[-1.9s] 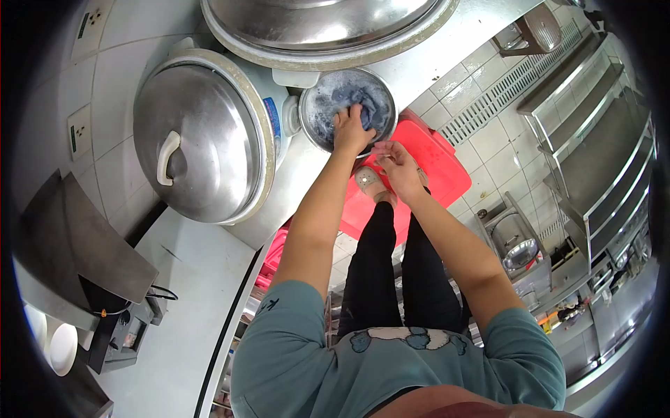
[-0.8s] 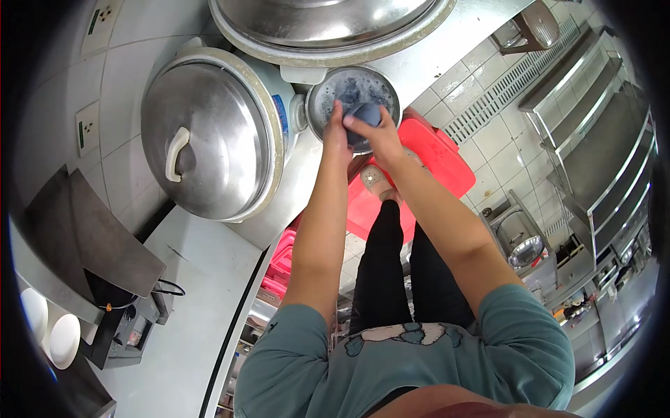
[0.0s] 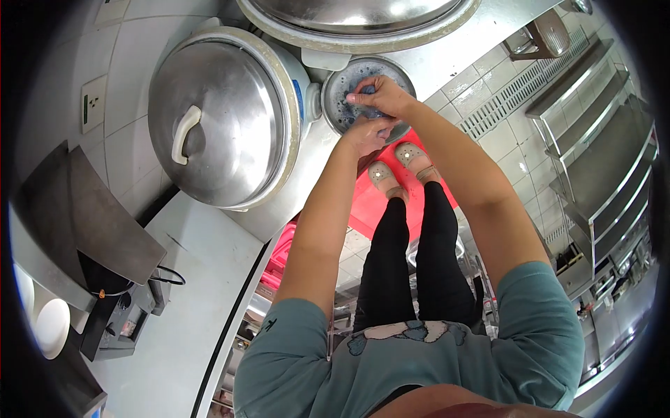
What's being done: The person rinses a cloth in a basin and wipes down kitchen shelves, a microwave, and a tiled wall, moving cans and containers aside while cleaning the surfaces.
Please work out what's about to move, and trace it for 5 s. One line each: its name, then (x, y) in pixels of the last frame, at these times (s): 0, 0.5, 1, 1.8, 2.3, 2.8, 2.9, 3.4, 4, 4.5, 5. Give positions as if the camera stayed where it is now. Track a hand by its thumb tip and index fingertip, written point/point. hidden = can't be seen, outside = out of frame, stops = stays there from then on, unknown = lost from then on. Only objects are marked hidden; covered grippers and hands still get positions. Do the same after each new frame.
blue-grey cleaning cloth: (370, 112) (359, 110) (351, 169) hidden hidden hidden hidden hidden hidden hidden hidden
left hand: (393, 119)/(392, 120) (382, 124)/(369, 111) (298, 191)/(299, 173) unknown
right hand: (347, 103)/(352, 102) (349, 92)/(361, 96) (354, 203)/(349, 155) unknown

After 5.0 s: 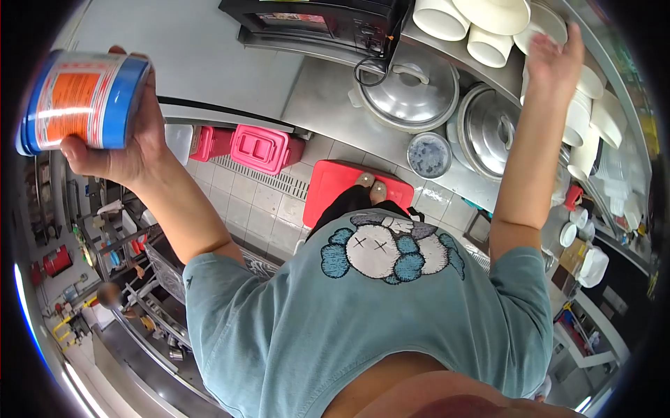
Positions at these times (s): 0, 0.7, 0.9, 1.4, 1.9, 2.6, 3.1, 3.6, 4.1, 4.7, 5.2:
right hand: (567, 29)/(557, 35) outside outside outside outside unknown

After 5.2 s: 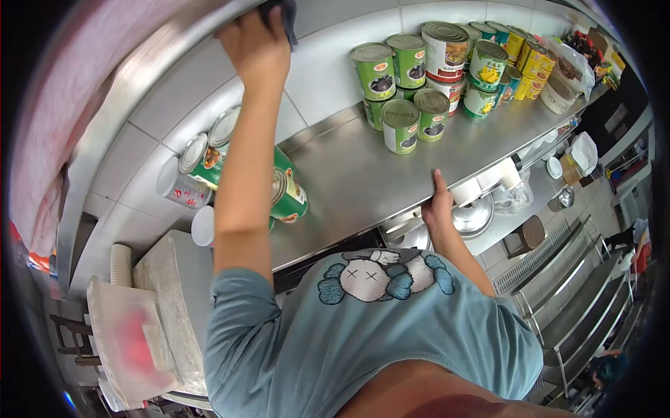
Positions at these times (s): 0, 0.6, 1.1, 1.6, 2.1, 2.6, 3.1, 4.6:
blue-grey cleaning cloth: (276, 19) (312, 112) (292, 106) (283, 98) (268, 34) (318, 110) (278, 66) (260, 30)
left hand: (271, 14)/outside (305, 126)/(334, 116) (303, 102)/(326, 88) (299, 94)/(318, 75) (264, 33)/(277, 8) (338, 114)/(361, 102) (300, 64)/(326, 53) (296, 46)/outside

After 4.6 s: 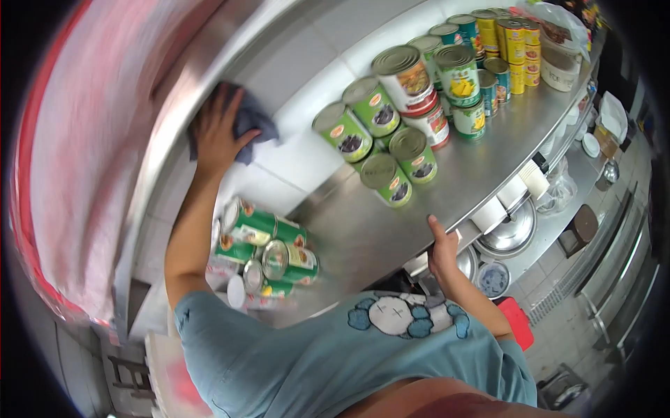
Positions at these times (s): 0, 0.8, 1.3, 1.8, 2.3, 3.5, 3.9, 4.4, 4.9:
blue-grey cleaning cloth: (232, 124) outside (192, 142) (274, 73) (262, 138) (309, 73) (278, 71) (291, 71) (296, 164)
left hand: (255, 140)/(250, 95) outside (206, 136)/(198, 105) (276, 56)/(268, 28) (273, 143)/(275, 111) (336, 97)/(339, 43) (290, 72)/(288, 31) (297, 71)/(310, 47) (297, 173)/(300, 141)

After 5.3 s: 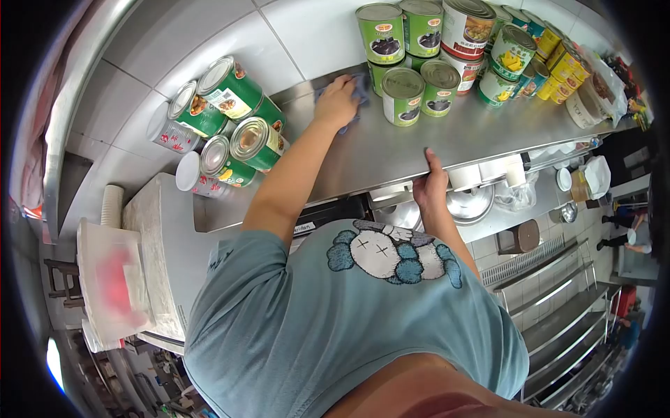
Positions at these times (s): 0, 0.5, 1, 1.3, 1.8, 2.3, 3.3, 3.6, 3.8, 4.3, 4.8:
blue-grey cleaning cloth: (345, 96) (344, 111) (346, 117) (449, 171) (421, 158) (228, 212) (344, 111) (308, 107) (305, 105) (303, 108) (381, 182)
left hand: (359, 100)/(353, 82) (358, 119)/(374, 104) (360, 126)/(367, 109) (440, 163)/(458, 158) (424, 190)/(430, 182) (227, 228)/(230, 226) (252, 192)/(253, 172) (238, 200)/(240, 183) (236, 195)/(240, 180) (247, 186)/(251, 173) (237, 165)/(229, 148)
right hand: (429, 150)/(426, 151) (430, 151)/(424, 149) (440, 152)/(429, 150) (461, 171)/(433, 151) (468, 172)/(438, 151) (457, 163)/(431, 154) (333, 124)/(338, 95) (299, 104)/(300, 99) (303, 106)/(300, 100) (298, 114)/(288, 108) (385, 186)/(372, 178)

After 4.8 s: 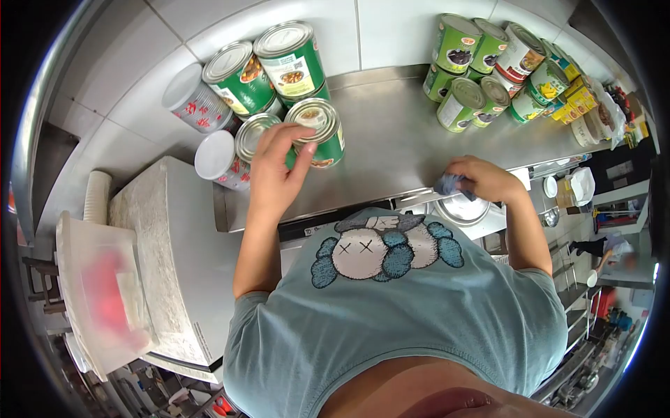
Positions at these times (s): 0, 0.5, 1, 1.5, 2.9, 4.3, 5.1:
blue-grey cleaning cloth: (455, 185) (414, 144) (414, 141) (416, 142) (415, 142) (417, 142) (412, 139)
green Del Monte chunks can: (316, 133) (324, 137) (360, 122) (416, 84) (444, 82) (444, 82) (428, 83)
green Del Monte chunks can: (290, 61) (290, 61) (290, 61) (290, 61) (371, 81) (414, 38) (415, 37)
left hand: (315, 151)/(309, 127) (320, 161)/(329, 103) (355, 137)/(372, 82) (433, 92)/(411, 51) (381, 102)/(370, 36) (422, 72)/(387, 14) (440, 70)/(389, 21)
right hand: (458, 188)/(446, 180) (412, 152)/(406, 136) (412, 154)/(408, 137) (415, 154)/(411, 136) (415, 154)/(413, 136) (409, 132)/(429, 104) (397, 99)/(436, 79)

